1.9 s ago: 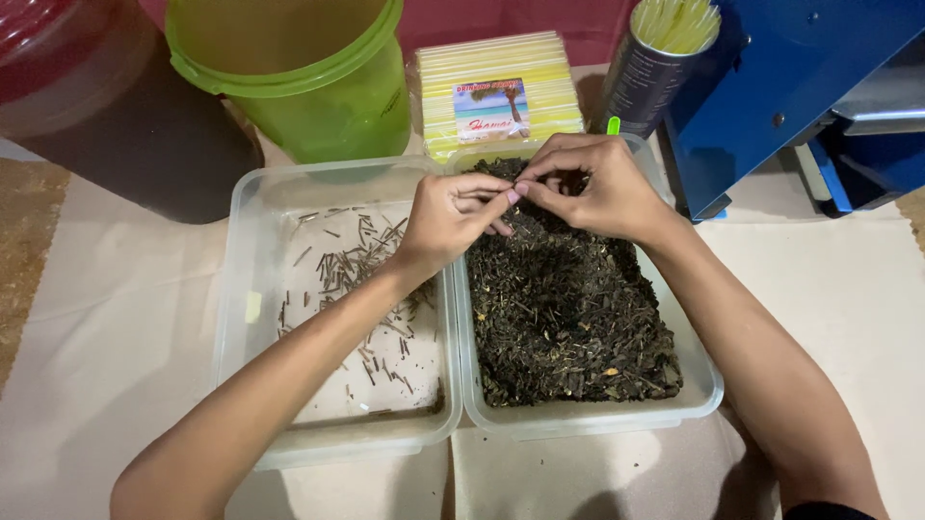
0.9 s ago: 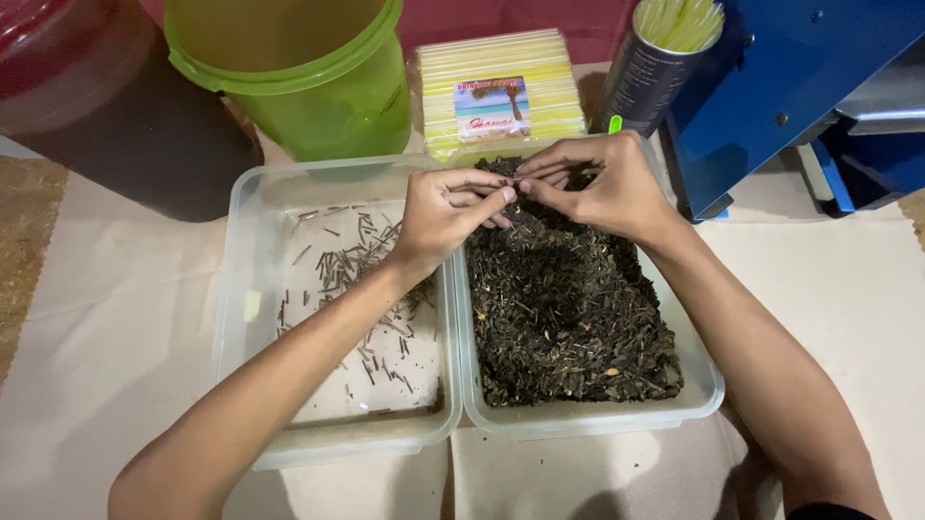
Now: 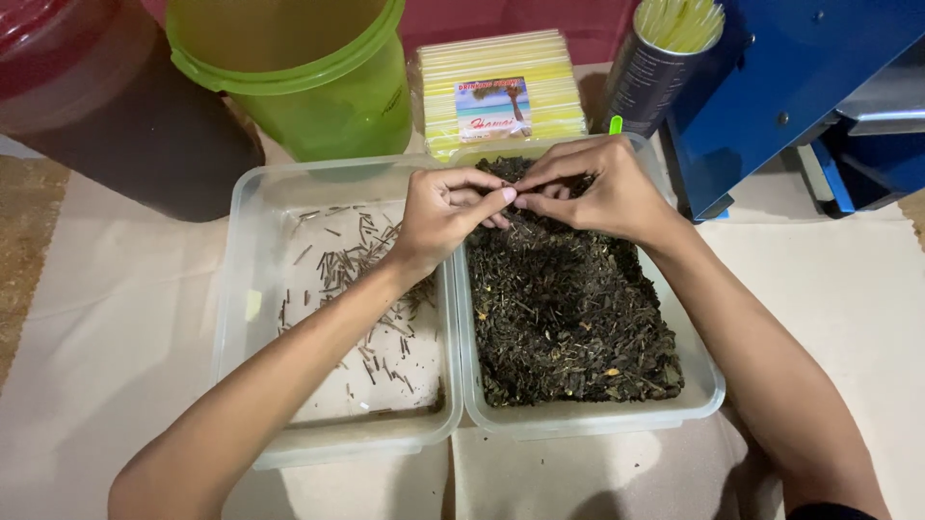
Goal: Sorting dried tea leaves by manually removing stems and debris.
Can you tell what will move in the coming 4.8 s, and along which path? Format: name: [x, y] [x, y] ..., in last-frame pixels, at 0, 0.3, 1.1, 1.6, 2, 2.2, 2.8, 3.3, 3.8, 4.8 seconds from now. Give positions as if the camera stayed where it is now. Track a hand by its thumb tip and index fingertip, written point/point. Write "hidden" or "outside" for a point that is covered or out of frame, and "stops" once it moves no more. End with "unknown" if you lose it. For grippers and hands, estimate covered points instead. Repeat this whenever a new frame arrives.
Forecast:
left hand: [513, 197]/[512, 187] [510, 203]/[512, 188] [514, 202]/[514, 175] [517, 195]/[516, 159] [516, 192]/[515, 164] [513, 193]/[517, 176] [510, 187]/[516, 177] [521, 209]/[512, 151] [516, 207]/[519, 164] [447, 241]/[444, 217]
right hand: [522, 200]/[514, 188] [543, 162]/[534, 154] [538, 194]/[533, 183] [536, 179]/[527, 166] [532, 182]/[525, 166] [523, 197]/[523, 186] [520, 179]/[520, 169] [527, 199]/[503, 186] [516, 197]/[505, 189] [500, 176]/[529, 173]

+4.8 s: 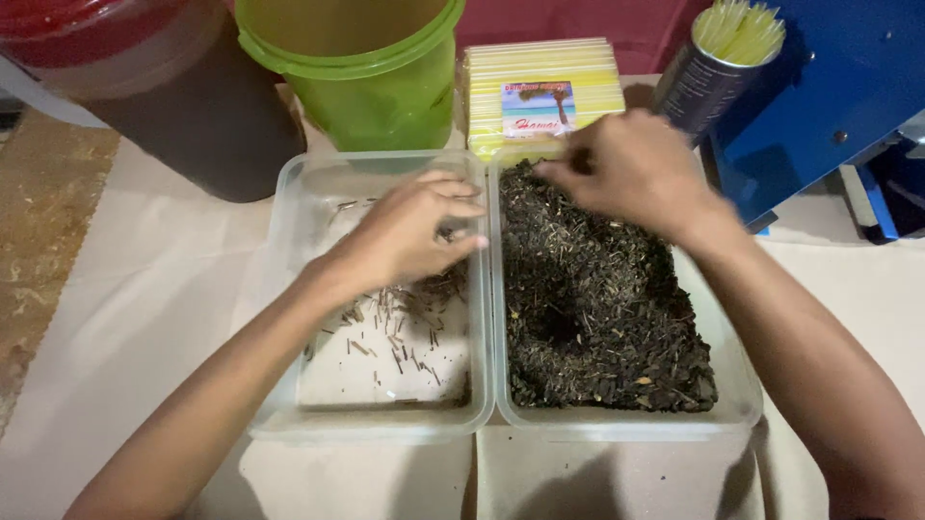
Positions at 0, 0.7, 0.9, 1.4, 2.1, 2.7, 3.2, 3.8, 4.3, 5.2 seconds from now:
green plastic measuring scoop: hidden [646, 153] [653, 149] [626, 177] [611, 191] [610, 199] [613, 195] [606, 176] [652, 168] [634, 176]
left hand: [491, 233]/[488, 210] [570, 211]/[565, 213] [563, 198]/[555, 224] [530, 157]/[538, 213] [550, 170]/[544, 221] [574, 253]/[568, 241] [568, 223]/[561, 226] [561, 195]/[548, 214] [568, 197]/[571, 196] [550, 202]/[531, 222]
right hand: [547, 174]/[575, 174] [642, 159]/[656, 145] [652, 142]/[672, 139] [626, 161]/[634, 159] [598, 194]/[600, 212] [602, 198]/[590, 216] [603, 188]/[598, 208] [618, 159]/[610, 166] [679, 126]/[659, 122] [617, 166]/[605, 167]

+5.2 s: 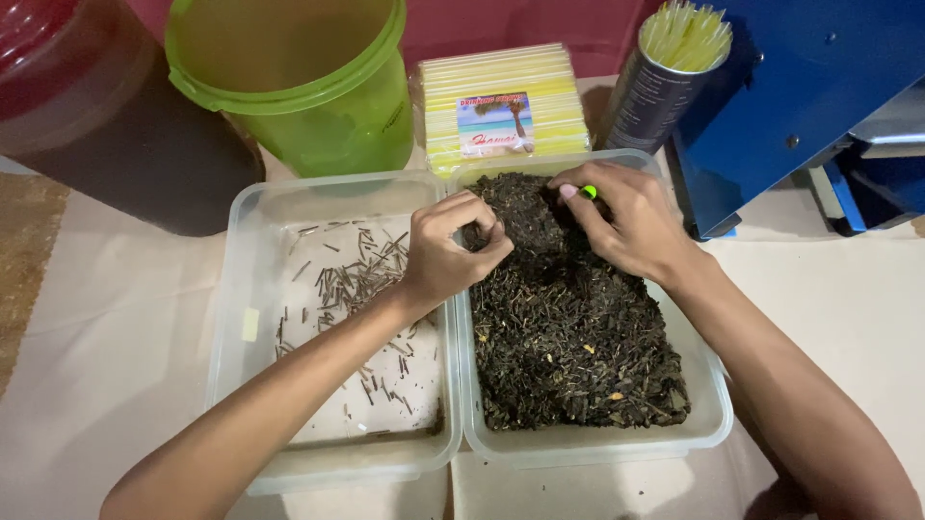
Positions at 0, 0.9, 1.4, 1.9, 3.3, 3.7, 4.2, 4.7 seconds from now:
green plastic measuring scoop: [584, 195] [574, 209] [572, 208] [557, 211] [554, 312] [572, 292] [585, 258] [598, 222]
left hand: [502, 225]/[484, 248] [497, 212]/[511, 201] [501, 210]/[504, 195] [513, 212]/[512, 191] [512, 212]/[509, 205] [501, 200]/[504, 183] [504, 204]/[507, 182] [507, 203]/[512, 188]
right hand: [568, 185]/[555, 187] [579, 178]/[557, 190] [575, 180]/[556, 192] [572, 193]/[557, 195] [580, 318]/[623, 320] [584, 294]/[608, 297] [596, 276]/[621, 272] [605, 235]/[611, 214]

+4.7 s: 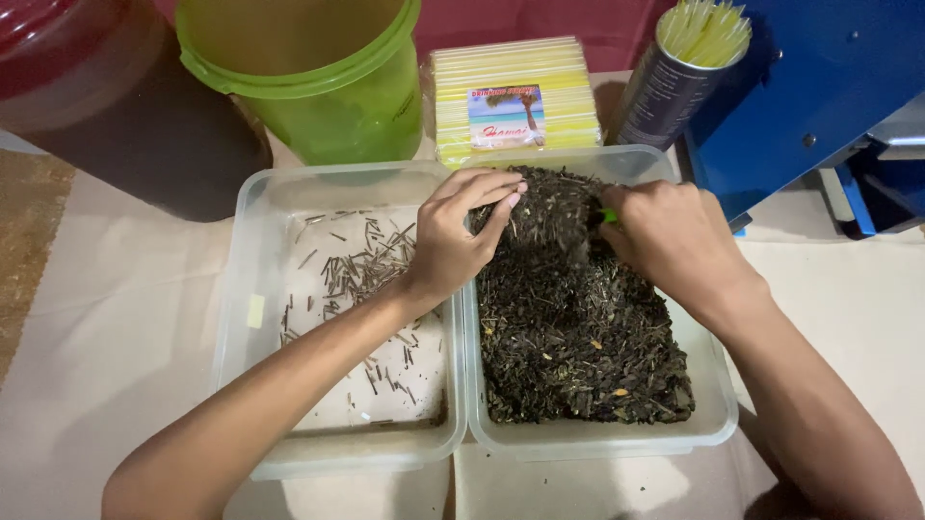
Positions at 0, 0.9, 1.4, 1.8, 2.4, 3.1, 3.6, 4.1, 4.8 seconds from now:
green plastic measuring scoop: [607, 217] [639, 188] [639, 188] hidden hidden [616, 198] [608, 176] [645, 195] [613, 202]
left hand: [517, 195]/[522, 179] [514, 195]/[516, 179] [516, 198]/[524, 189] [521, 215]/[523, 192] [529, 218]/[541, 207] [524, 218]/[528, 198] [524, 214]/[528, 201] [525, 209]/[531, 202] [522, 211]/[537, 206]
right hand: [613, 230]/[620, 209] [587, 249]/[503, 225] [555, 222]/[552, 227] [552, 221]/[552, 215] [552, 220]/[544, 219] [585, 201]/[617, 185] [614, 161]/[615, 172] [628, 179]/[656, 172] [603, 193]/[598, 132]

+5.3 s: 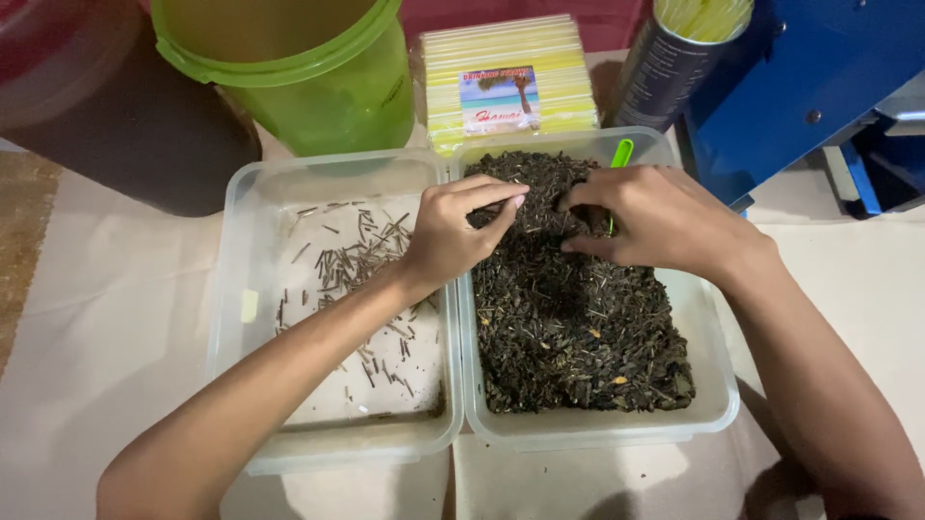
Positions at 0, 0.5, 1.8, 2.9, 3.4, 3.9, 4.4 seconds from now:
left hand: [517, 198]/[532, 194] [517, 200]/[533, 192] [524, 205]/[539, 199] [528, 214]/[534, 209] [529, 212]/[539, 175] [526, 217]/[535, 171] [526, 208]/[539, 193]
right hand: [573, 242]/[567, 214] [581, 222]/[579, 220] [538, 208]/[531, 205] [547, 209]/[531, 206] [550, 208]/[526, 180] [549, 214]/[527, 207] [547, 214]/[534, 208]

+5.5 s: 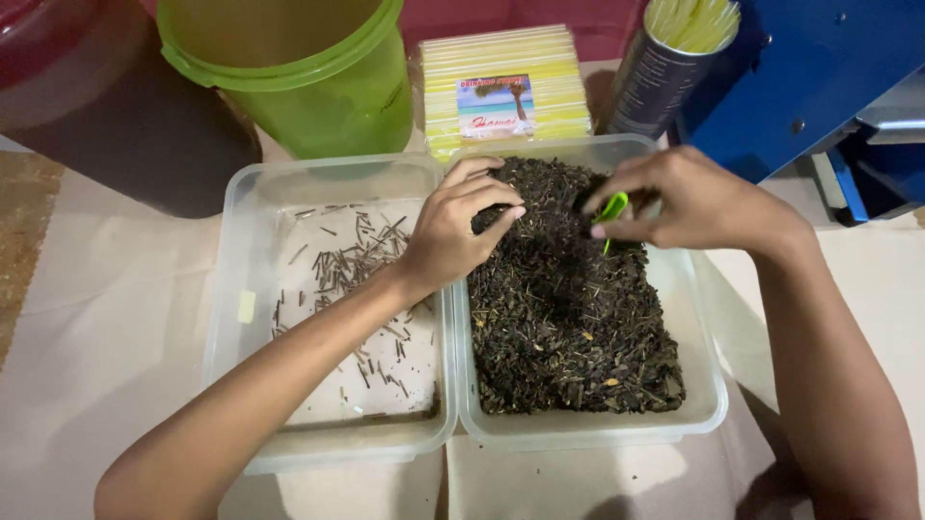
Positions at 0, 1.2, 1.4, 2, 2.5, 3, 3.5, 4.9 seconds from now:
green plastic measuring scoop: [607, 220] [569, 393] [568, 395] hidden hidden [561, 242] [604, 184] [612, 189]
left hand: [525, 213]/[524, 206] [517, 201]/[517, 198] [516, 203]/[516, 197] [515, 197]/[514, 194] [515, 201]/[517, 198] [519, 212]/[529, 197] [508, 193]/[515, 178] [523, 209]/[522, 204]
right hand: [598, 241]/[581, 217] [587, 393]/[583, 392] [602, 393]/[606, 369] [582, 315]/[595, 336] [588, 277]/[613, 271] [590, 243]/[616, 236] [599, 196]/[616, 172] [628, 195]/[650, 217]

